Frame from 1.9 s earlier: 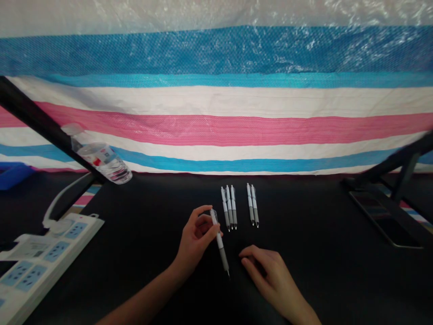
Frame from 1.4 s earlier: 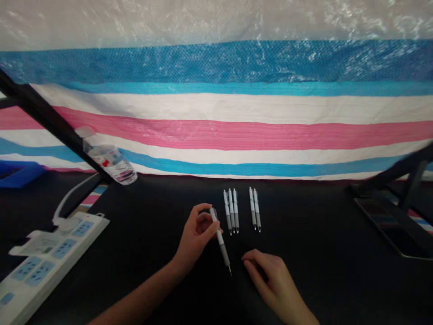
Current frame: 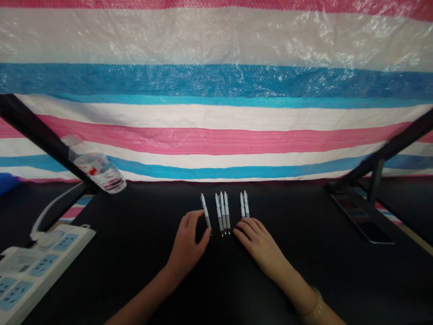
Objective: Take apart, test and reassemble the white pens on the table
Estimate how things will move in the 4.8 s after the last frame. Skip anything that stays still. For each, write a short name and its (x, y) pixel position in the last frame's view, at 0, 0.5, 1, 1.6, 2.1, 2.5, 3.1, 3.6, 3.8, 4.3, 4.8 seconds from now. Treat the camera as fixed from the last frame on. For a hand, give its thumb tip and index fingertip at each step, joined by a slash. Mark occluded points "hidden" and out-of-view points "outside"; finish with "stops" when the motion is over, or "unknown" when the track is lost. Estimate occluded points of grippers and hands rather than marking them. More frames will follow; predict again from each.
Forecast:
white pen with grey grip: (206, 214) (216, 213) stops
white pen with grey grip: (243, 209) (243, 209) (255, 223) (225, 249) (225, 254) (226, 255) (227, 257) (226, 251) (225, 250) (225, 248) (224, 246)
left hand: (208, 230)/(208, 215) (216, 238)/(219, 218) (214, 244)/(220, 229) (214, 246)/(214, 251) (214, 248)/(210, 255) (215, 248)/(211, 256) (216, 246)/(212, 259) (212, 244)/(209, 252) (212, 243)/(209, 250) (211, 241)/(208, 250) (210, 239)/(207, 249)
right hand: (241, 237)/(232, 231) (240, 237)/(234, 238) (264, 231)/(266, 231) (243, 238)/(241, 246) (236, 254)/(232, 262) (240, 257)/(234, 258) (245, 261)/(237, 249) (244, 247)/(248, 261) (244, 245)/(244, 267) (246, 242)/(248, 258) (247, 239)/(248, 255)

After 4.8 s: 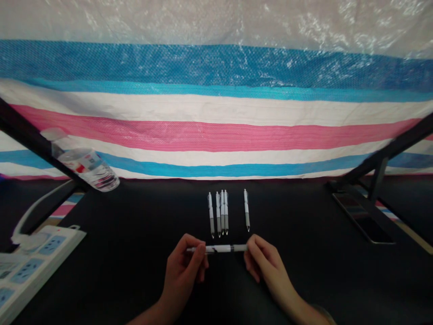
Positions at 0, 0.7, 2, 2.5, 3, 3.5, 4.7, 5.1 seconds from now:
left hand: (207, 242)/(204, 252) (200, 239)/(199, 250) (203, 241)/(201, 253) (203, 241)/(201, 253) (202, 240)/(200, 253) (202, 239)/(200, 252) (206, 240)/(203, 251) (209, 242)/(207, 241)
right hand: (247, 241)/(248, 257) (267, 241)/(269, 245) (247, 249)/(246, 247) (243, 247)/(240, 259) (239, 251)/(240, 253) (241, 247)/(241, 259) (240, 249)/(250, 278) (233, 255)/(236, 277)

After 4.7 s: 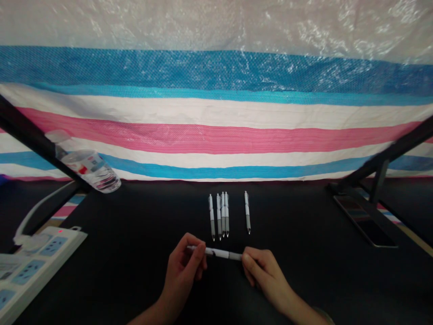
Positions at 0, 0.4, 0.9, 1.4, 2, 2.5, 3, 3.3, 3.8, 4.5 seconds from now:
white pen with grey grip: (221, 254) (219, 252) (217, 249) (213, 259) (211, 255) (212, 258) (212, 259) (212, 258) (211, 252) (210, 219)
left hand: (207, 243)/(204, 254) (210, 245)/(208, 244) (208, 242)/(210, 238) (212, 241)/(206, 223) (211, 238)/(204, 218) (212, 238)/(205, 221) (212, 240)/(207, 223) (212, 238)/(206, 222) (211, 232)/(203, 214) (211, 210)/(201, 194)
right hand: (241, 252)/(250, 282) (234, 258)/(236, 280) (232, 262)/(229, 276) (234, 260)/(228, 274) (233, 261)/(228, 275) (231, 263)/(228, 277) (231, 263)/(228, 277) (231, 264)/(228, 276) (231, 262)/(227, 275) (232, 260)/(228, 271)

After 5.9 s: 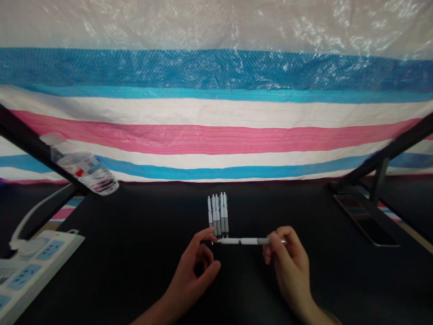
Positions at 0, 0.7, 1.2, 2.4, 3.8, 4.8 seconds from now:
white pen with grey grip: (252, 241) (229, 258) (224, 261) (219, 252) (215, 247) (218, 250)
left hand: (216, 259)/(215, 232) (213, 261)/(214, 258) (210, 253)/(208, 267) (200, 249)/(201, 255) (193, 243)/(195, 246) (200, 246)/(201, 250)
right hand: (271, 235)/(274, 242) (250, 242)/(237, 255) (238, 262)/(232, 262) (242, 247)/(244, 261) (256, 239)/(258, 246) (239, 252)/(240, 253)

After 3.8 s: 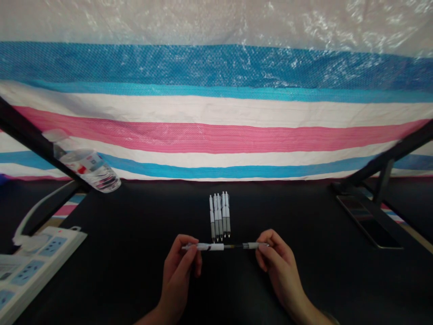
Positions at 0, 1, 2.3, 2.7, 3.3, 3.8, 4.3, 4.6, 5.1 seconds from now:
white pen with grey grip: (218, 246) (221, 250) (218, 248) (220, 253) (214, 251) (212, 257) stops
left hand: (196, 242)/(197, 245) (203, 245)/(203, 249) (201, 244)/(201, 250) (203, 245)/(204, 251) (209, 245)/(209, 243) (211, 243)/(197, 220) (211, 243)/(201, 225) stops
right hand: (259, 240)/(260, 246) (242, 252)/(243, 252) (240, 253)/(236, 256) (241, 250)/(249, 279) (233, 261)/(230, 279) (232, 262)/(227, 273) stops

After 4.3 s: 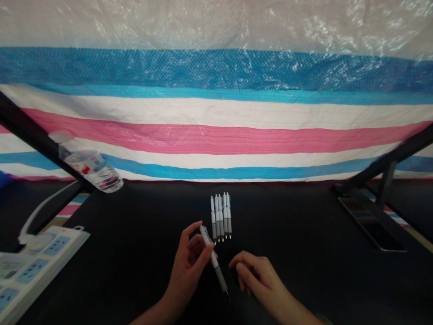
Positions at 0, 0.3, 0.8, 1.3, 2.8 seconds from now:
white pen with grey grip: (214, 259) (214, 260) (213, 259) (213, 260) (206, 215)
left hand: (213, 244)/(203, 226) (212, 244)/(202, 225) (212, 243)/(202, 226) (212, 243)/(202, 224) (207, 207)/(203, 191)

